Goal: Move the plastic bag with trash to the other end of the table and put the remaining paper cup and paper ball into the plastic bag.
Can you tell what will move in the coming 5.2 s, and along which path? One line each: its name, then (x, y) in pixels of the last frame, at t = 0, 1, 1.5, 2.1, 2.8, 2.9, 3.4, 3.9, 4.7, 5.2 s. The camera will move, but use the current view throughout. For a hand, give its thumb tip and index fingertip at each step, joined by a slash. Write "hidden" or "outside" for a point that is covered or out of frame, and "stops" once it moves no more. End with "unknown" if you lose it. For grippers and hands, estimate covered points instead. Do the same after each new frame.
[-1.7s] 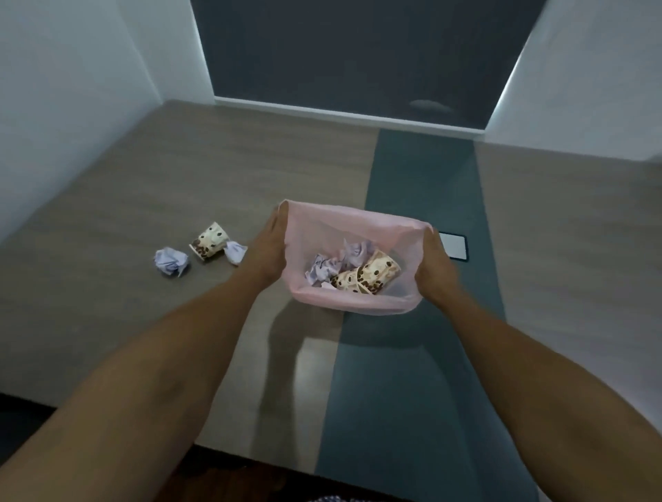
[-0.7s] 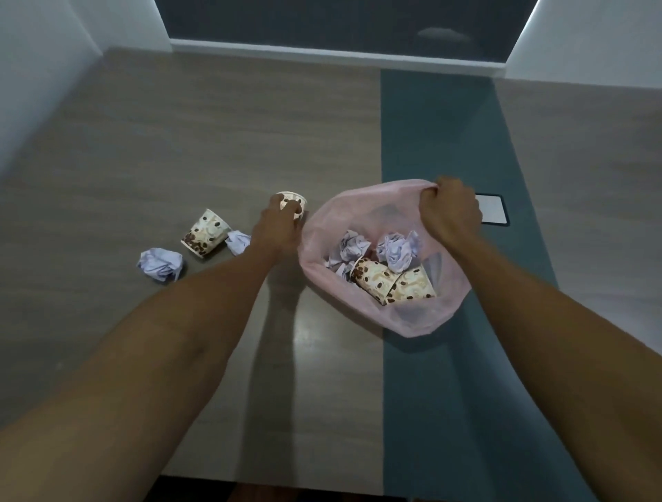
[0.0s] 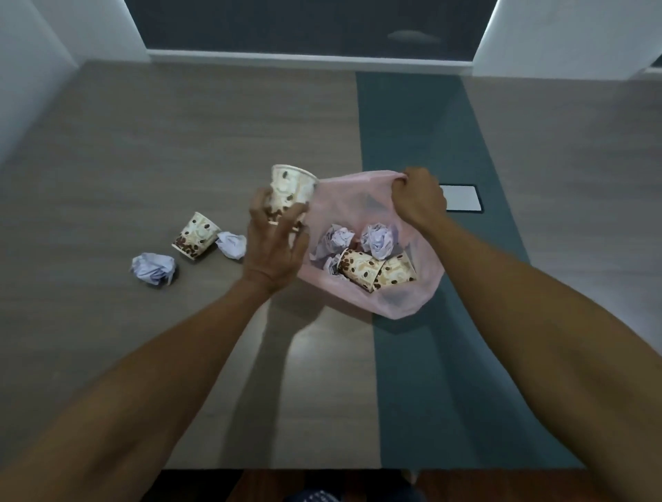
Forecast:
pink plastic bag: (372, 244) (347, 247) (344, 248) (350, 245) (329, 237) (327, 236) (330, 236) (337, 239) (341, 240) (352, 244)
patterned paper cup: (290, 195) (307, 216) stops
crumpled paper ball: (232, 245) (243, 251) (248, 254) (322, 224) (291, 225) stops
patterned paper cup: (195, 236) (195, 236) (195, 236) (195, 236) (206, 228) (207, 230) (223, 218) (287, 191) (300, 171) (330, 205)
left hand: (303, 227)/(301, 206) (249, 238)/(243, 225) (253, 258)/(237, 249) (325, 240)/(313, 211) (223, 244)/(209, 217) (218, 247)/(208, 221) (209, 240)/(197, 230) (260, 215)/(272, 180) (306, 187)/(299, 152) (339, 229)/(315, 181)
right hand: (403, 179)/(399, 191) (364, 180)/(365, 185) (374, 182)/(369, 193) (375, 175)/(371, 192) (342, 165)/(339, 181) (340, 165)/(333, 176) (351, 196)/(353, 199) (375, 188)/(374, 200) (378, 198)/(374, 209) (374, 190)/(378, 198)

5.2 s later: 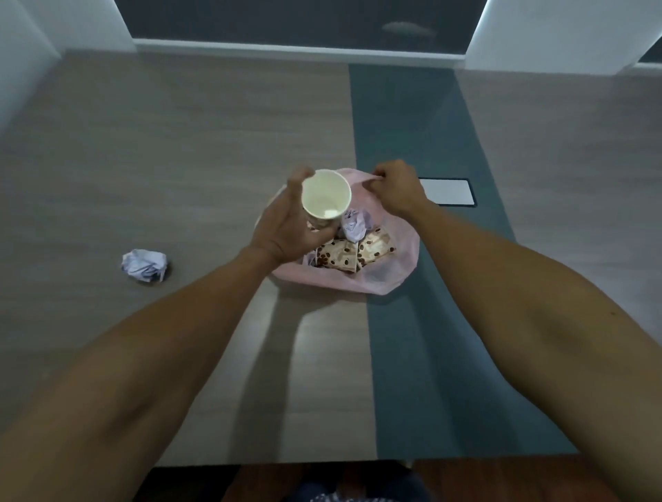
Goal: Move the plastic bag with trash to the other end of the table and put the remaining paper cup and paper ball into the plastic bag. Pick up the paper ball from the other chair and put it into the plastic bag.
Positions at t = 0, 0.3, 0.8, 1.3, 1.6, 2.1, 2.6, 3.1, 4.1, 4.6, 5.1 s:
pink plastic bag: (346, 238) (338, 226) (332, 223) (321, 218) (316, 216) (317, 218) (313, 219) (318, 203) (247, 310) (248, 330) (250, 325)
patterned paper cup: (312, 219) (312, 219) (312, 219) (312, 219) (312, 219) (312, 219) (312, 219) (280, 212) (218, 318) (213, 320) (216, 311)
patterned paper cup: (325, 199) (352, 211) (327, 201) (327, 201) (327, 201) (327, 201) (327, 201) (313, 192) (254, 289) (250, 300) (248, 300)
crumpled paper ball: (145, 265) (145, 265) (145, 265) (151, 262) (153, 261) (250, 209) (273, 226) (259, 217) (211, 366) (213, 385) (217, 388)
left hand: (334, 223)/(309, 175) (349, 228)/(344, 191) (315, 234)/(309, 214) (167, 266)/(147, 239) (166, 267)/(161, 256) (254, 231)/(247, 205) (268, 234)/(256, 220) (225, 212)/(218, 167) (164, 384)/(95, 307) (161, 422)/(96, 329) (64, 472)/(37, 426)
right hand: (369, 184)/(373, 192) (371, 169)/(366, 176) (352, 174)/(348, 176) (328, 169)/(322, 168) (316, 173)/(314, 172) (316, 175)/(311, 177) (324, 175)/(322, 175) (379, 138)/(380, 137) (333, 282)/(319, 287) (326, 381)/(308, 288) (237, 425)/(228, 398)

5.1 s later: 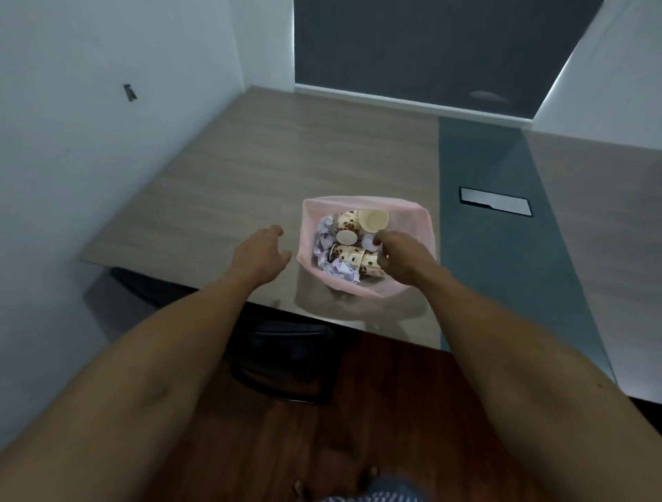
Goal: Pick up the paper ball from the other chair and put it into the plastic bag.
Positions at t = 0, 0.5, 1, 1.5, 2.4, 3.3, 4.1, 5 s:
black mesh chair: (197, 302) (236, 319) (234, 318) (175, 339) (100, 345) (98, 351) stops
crumpled paper ball: hidden hidden hidden hidden (210, 405) (210, 405) (206, 389) (304, 272)
crumpled paper ball: hidden hidden hidden hidden (183, 364) (183, 364) (211, 350) (372, 261)
left hand: (290, 252)/(278, 231) (242, 311)/(220, 298) (228, 320)/(203, 310) (130, 353)/(109, 348) (12, 369)/(2, 342) (218, 396)/(189, 388) (213, 393)/(196, 378) (309, 293)/(299, 286)
right hand: (381, 253)/(375, 241) (342, 338)/(329, 309) (328, 339)/(328, 336) (256, 393)/(270, 395) (160, 432)/(158, 436) (220, 358)/(208, 346) (215, 353)/(205, 352) (373, 277)/(370, 252)

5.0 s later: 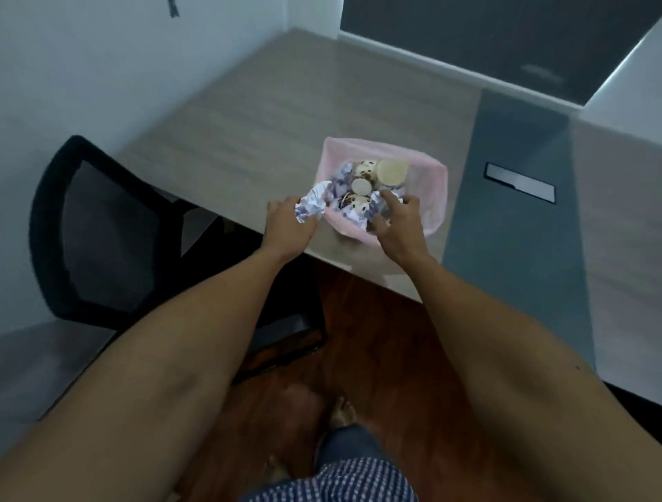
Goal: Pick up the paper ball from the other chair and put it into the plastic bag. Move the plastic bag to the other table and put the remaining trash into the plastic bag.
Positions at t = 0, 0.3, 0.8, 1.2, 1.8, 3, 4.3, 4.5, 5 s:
black mesh chair: (109, 238) (109, 238) (109, 238) (109, 238) (109, 238) (111, 241) (244, 242) (242, 246) (234, 219)
crumpled paper ball: (313, 202) (352, 180) (358, 184) (353, 188) stops
crumpled paper ball: (381, 204) (387, 193) (385, 184) stops
left hand: (315, 220)/(307, 213) (349, 194)/(340, 179) (357, 193)/(345, 183) (326, 168)/(321, 163) (146, 208)/(138, 198) (58, 226)/(60, 212) (222, 219)/(208, 214) (232, 213)/(215, 215) (321, 186)/(314, 186)
right hand: (378, 217)/(381, 194) (396, 195)/(394, 182) (378, 204)/(389, 197) (380, 180)/(383, 182) (263, 245)/(267, 236) (135, 329)/(140, 297) (323, 273)/(326, 265) (340, 266)/(346, 259) (413, 207)/(418, 204)

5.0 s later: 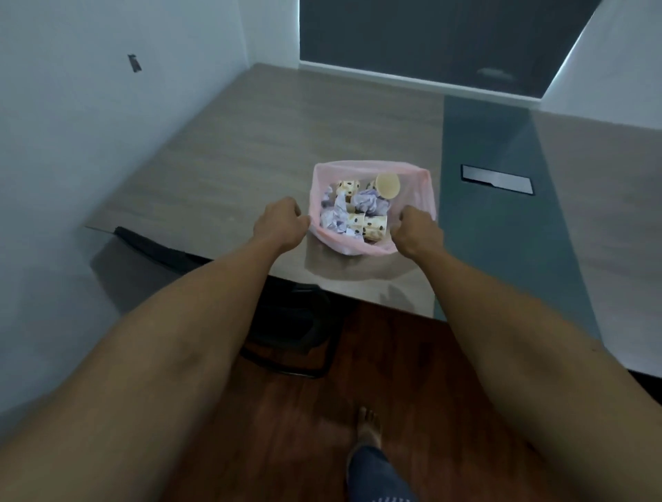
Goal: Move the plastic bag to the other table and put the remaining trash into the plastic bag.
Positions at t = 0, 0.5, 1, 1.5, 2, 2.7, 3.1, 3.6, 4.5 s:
pink plastic bag: (372, 207) (373, 209) (351, 181) (133, 143) outside hidden outside outside outside
patterned paper cup: (348, 190) (348, 192) (340, 178) (118, 137) outside hidden hidden hidden hidden
patterned paper cup: (386, 185) (387, 186) (366, 163) (153, 111) outside hidden hidden hidden hidden
crumpled paper ball: (336, 212) (337, 215) (326, 198) (98, 180) outside hidden outside outside outside
crumpled paper ball: (366, 201) (367, 202) (355, 197) (157, 168) outside outside outside outside outside
left hand: (304, 219)/(297, 219) (332, 211)/(320, 194) (298, 190)/(290, 156) (3, 184)/outside unknown
right hand: (398, 224)/(403, 220) (411, 182)/(431, 168) (398, 141)/(397, 140) (206, 60)/(208, 67) outside unknown

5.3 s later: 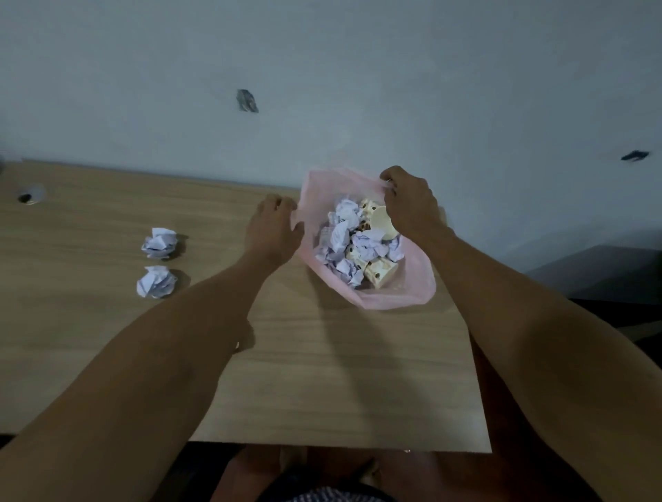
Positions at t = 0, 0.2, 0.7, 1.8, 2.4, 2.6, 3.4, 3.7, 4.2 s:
pink plastic bag: (362, 240) (361, 241) (347, 231) (254, 241) (255, 238) (256, 238) (251, 247) (255, 246) (263, 240)
patterned paper cup: (369, 213) (369, 213) (357, 211) (276, 212) stops
patterned paper cup: (385, 223) (385, 223) (364, 226) (299, 227) (299, 227) (299, 227) (299, 227) (299, 227) hidden
crumpled paper ball: (336, 239) (336, 239) (322, 233) (224, 248) (224, 248) (224, 248) (224, 248) hidden hidden
crumpled paper ball: (368, 244) (368, 244) (352, 243) (262, 238) hidden hidden hidden hidden hidden
crumpled paper ball: (348, 213) (348, 213) (335, 212) (245, 215) stops
crumpled paper ball: (156, 283) (156, 283) (156, 283) (168, 282) (273, 232) (276, 245) (265, 238) stops
patterned paper cup: (217, 343) (217, 343) (217, 343) (217, 343) (217, 343) (217, 343) (234, 315) (240, 226) (283, 228)
left hand: (302, 225)/(293, 208) (311, 251)/(306, 236) (276, 237)/(286, 232) (170, 289)/(164, 268) (273, 243)/(262, 225) (280, 264)/(274, 239) (239, 331)/(233, 291) (254, 221)/(218, 209) (209, 204)/(209, 214)
right hand: (394, 189)/(385, 179) (387, 190)/(378, 180) (390, 179)/(378, 169) (289, 199)/(284, 176) (305, 189)/(293, 170) (308, 190)/(297, 173) (300, 216)/(285, 195) (310, 197)/(294, 178) (308, 192)/(295, 175)

